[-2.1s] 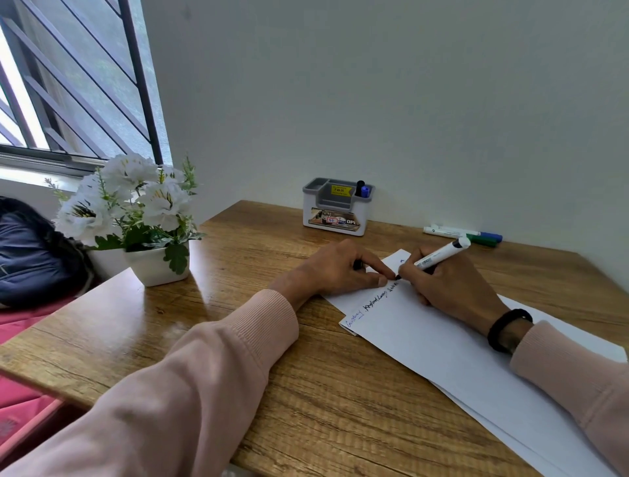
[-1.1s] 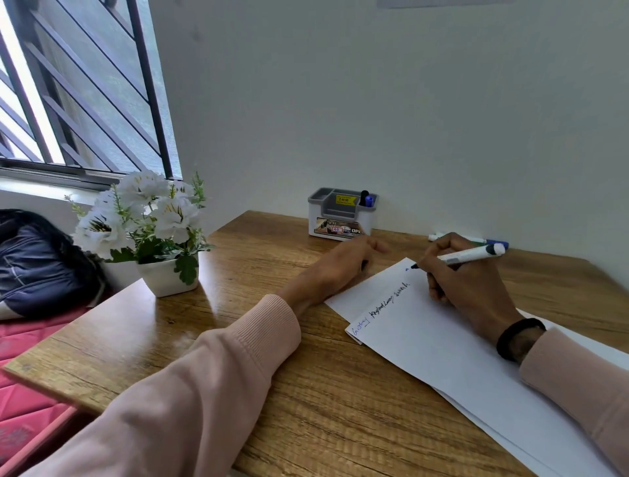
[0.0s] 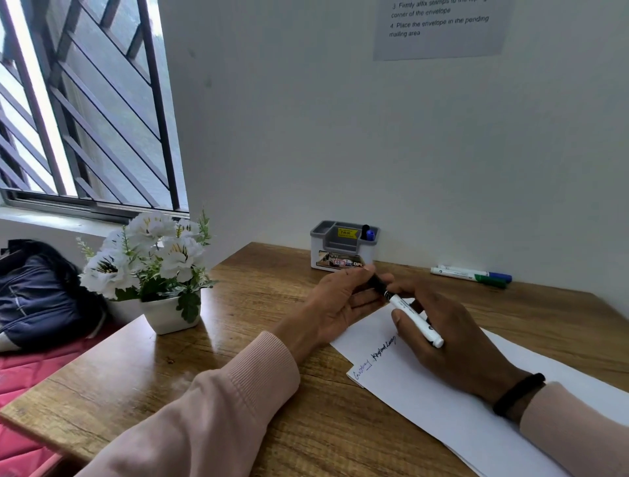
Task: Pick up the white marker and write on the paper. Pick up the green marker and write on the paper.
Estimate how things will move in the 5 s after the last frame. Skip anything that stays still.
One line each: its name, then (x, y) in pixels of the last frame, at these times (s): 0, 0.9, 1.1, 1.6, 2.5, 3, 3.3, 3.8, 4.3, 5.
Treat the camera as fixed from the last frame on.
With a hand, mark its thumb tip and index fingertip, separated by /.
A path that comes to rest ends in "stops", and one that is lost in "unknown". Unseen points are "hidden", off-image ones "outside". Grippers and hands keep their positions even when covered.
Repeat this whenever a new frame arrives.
white marker with black cap: (409, 311) (404, 312) (406, 311) (373, 263) (311, 227) (317, 229) stops
white marker with green cap: (469, 277) (469, 277) (469, 277) (469, 277) (469, 277) (469, 277) (469, 277) (468, 276) (482, 283) (477, 321)
left hand: (374, 270)/(382, 276) (366, 268)/(372, 280) (376, 269)/(376, 278) (355, 250)/(345, 241) (304, 221)/(303, 202) (371, 253)/(369, 252) (390, 278)/(387, 304) (373, 266)/(382, 290) (388, 285)/(386, 265) (413, 313)/(420, 300)
right hand: (395, 316)/(386, 290) (398, 306)/(411, 330) (399, 303)/(413, 327) (402, 302)/(416, 298) (401, 309)/(409, 308) (406, 305)/(411, 310) (469, 277)/(463, 267) (489, 288)/(480, 278) (444, 277)/(461, 280) (433, 301)/(417, 307)

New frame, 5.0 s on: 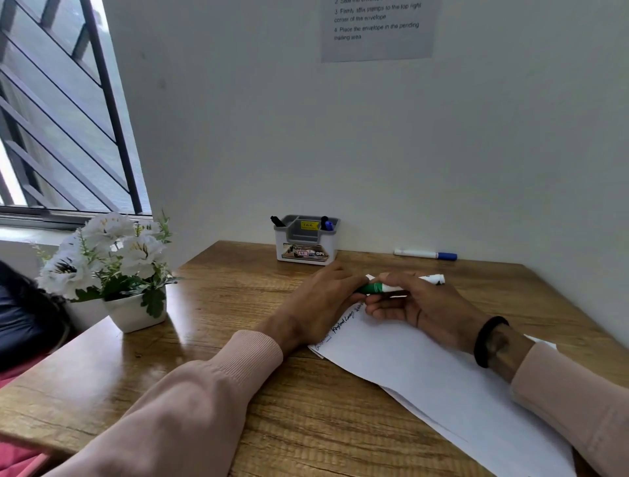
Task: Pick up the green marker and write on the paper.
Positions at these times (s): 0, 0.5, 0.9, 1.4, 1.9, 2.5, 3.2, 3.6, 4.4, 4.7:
white marker with green cap: (399, 284) (363, 268) (377, 283) (385, 283) (405, 259) (396, 268) (385, 273) (387, 272) (388, 269) (392, 267)
left hand: (364, 290)/(371, 279) (356, 280)/(355, 262) (365, 288)/(377, 267) (361, 281)/(372, 275) (316, 246)/(326, 250) (366, 304)/(363, 289) (361, 295)/(364, 289) stops
right hand: (380, 278)/(368, 285) (376, 286)/(382, 250) (370, 289)/(367, 271) (373, 288)/(378, 290) (409, 264)/(394, 259) (380, 278)/(377, 282) (377, 284)/(385, 299) (377, 284)/(387, 298) (378, 281)/(388, 300) (383, 280)/(391, 297)

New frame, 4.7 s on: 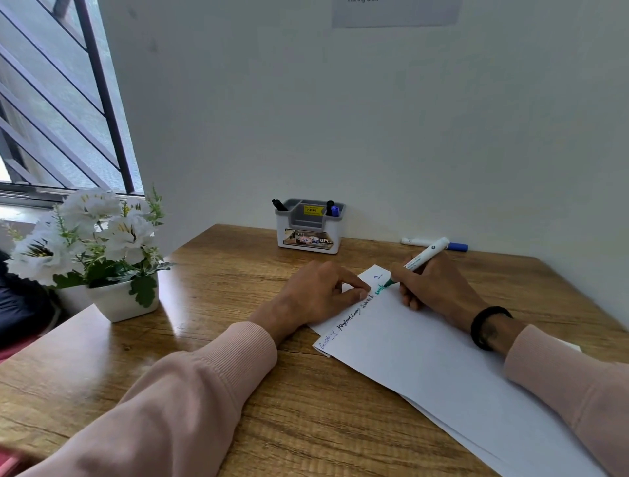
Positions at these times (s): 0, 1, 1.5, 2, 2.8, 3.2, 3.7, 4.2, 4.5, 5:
white marker with green cap: (419, 260) (461, 244) (443, 251) (368, 297) (372, 280) (372, 280) (367, 261) (305, 202) (283, 197) (282, 198)
left hand: (368, 285)/(371, 279) (365, 280)/(368, 277) (374, 288)/(367, 278) (329, 251)/(335, 231) (337, 244)/(350, 244) (334, 244)/(345, 248) (344, 244)/(341, 236) (299, 206)/(298, 185) (279, 200)/(275, 179) (282, 199)/(274, 181)
right hand: (394, 271)/(401, 289) (443, 232)/(432, 239) (417, 244)/(421, 247) (353, 302)/(345, 278) (359, 291)/(361, 266) (364, 285)/(361, 269) (361, 274)/(383, 253) (363, 283)/(370, 265) (362, 286)/(367, 270) (365, 286)/(367, 272)

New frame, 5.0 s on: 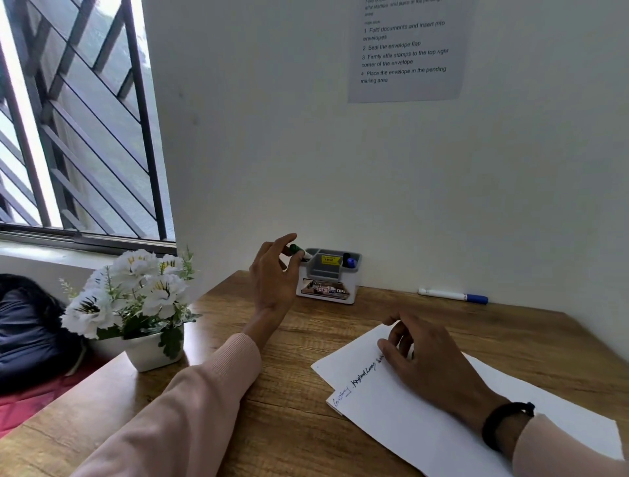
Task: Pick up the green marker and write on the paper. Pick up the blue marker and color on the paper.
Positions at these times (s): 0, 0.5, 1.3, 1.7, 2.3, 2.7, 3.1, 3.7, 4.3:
white marker with blue cap: (453, 295) (453, 295) (453, 295) (439, 301) (393, 347) (419, 349) (421, 354) (431, 357) (484, 339)
left hand: (300, 253)/(294, 236) (301, 255)/(299, 247) (385, 314)/(391, 329) (378, 302)/(388, 329) (375, 312)/(377, 275) (380, 317)/(390, 294) (389, 319)/(398, 309) (383, 328)/(389, 324) (375, 319)/(369, 331)
right hand: (380, 342)/(382, 328) (378, 341)/(380, 328) (424, 298)/(426, 300) (462, 305)/(453, 296) (410, 304)/(390, 310) (408, 322)/(400, 308) (404, 327)/(405, 321) (400, 328)/(416, 334) (428, 293)/(429, 304)

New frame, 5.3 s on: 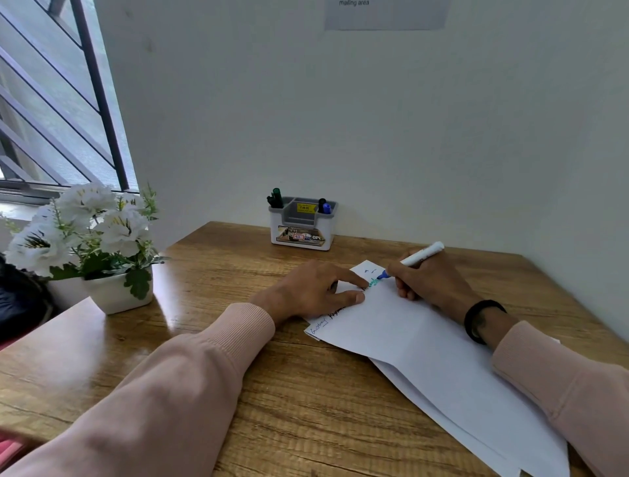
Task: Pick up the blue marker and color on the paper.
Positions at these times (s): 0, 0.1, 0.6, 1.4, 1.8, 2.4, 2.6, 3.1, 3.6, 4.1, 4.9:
white marker with blue cap: (413, 259) (413, 258) (416, 257) (360, 265) (359, 284) (354, 288) (354, 288) (357, 287) (361, 290) (356, 287) (358, 284)
left hand: (363, 289)/(368, 278) (363, 289)/(368, 277) (364, 290)/(369, 278) (349, 285)/(352, 284) (354, 280)/(362, 273) (354, 281)/(364, 273) (355, 280)/(364, 270) (354, 279)/(364, 268) (347, 282)/(362, 269) (353, 279)/(362, 268) (352, 281)/(360, 267)
right hand: (390, 267)/(400, 283) (389, 266)/(399, 282) (392, 265)/(401, 277) (341, 292)/(344, 295) (335, 312)/(341, 323) (327, 314)/(337, 320) (327, 315)/(338, 322) (334, 311)/(342, 322) (327, 308)/(326, 311) (334, 308)/(335, 318) (336, 307)/(339, 317)

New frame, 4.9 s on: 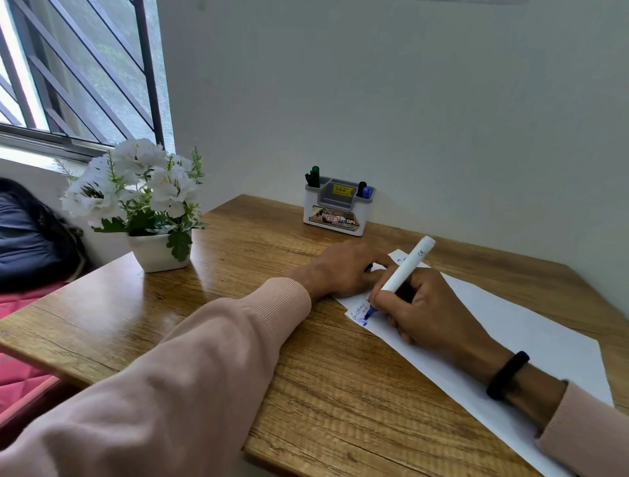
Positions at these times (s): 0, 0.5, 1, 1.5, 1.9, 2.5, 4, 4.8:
white marker with blue cap: (403, 273) (407, 271) (407, 270) (451, 256) (430, 264) (405, 271) (399, 273) (392, 278)
left hand: (387, 270)/(396, 257) (390, 269)/(399, 259) (388, 270)/(398, 259) (378, 233)/(386, 240) (373, 238)/(386, 230) (360, 217)/(367, 231) (377, 220)/(368, 225) (374, 203)/(398, 246)
right hand: (374, 294)/(376, 304) (377, 289)/(381, 300) (377, 292)/(381, 302) (415, 256)/(407, 256) (413, 253)/(408, 249) (395, 263)/(385, 253) (387, 270)/(386, 264) (378, 277)/(379, 270)

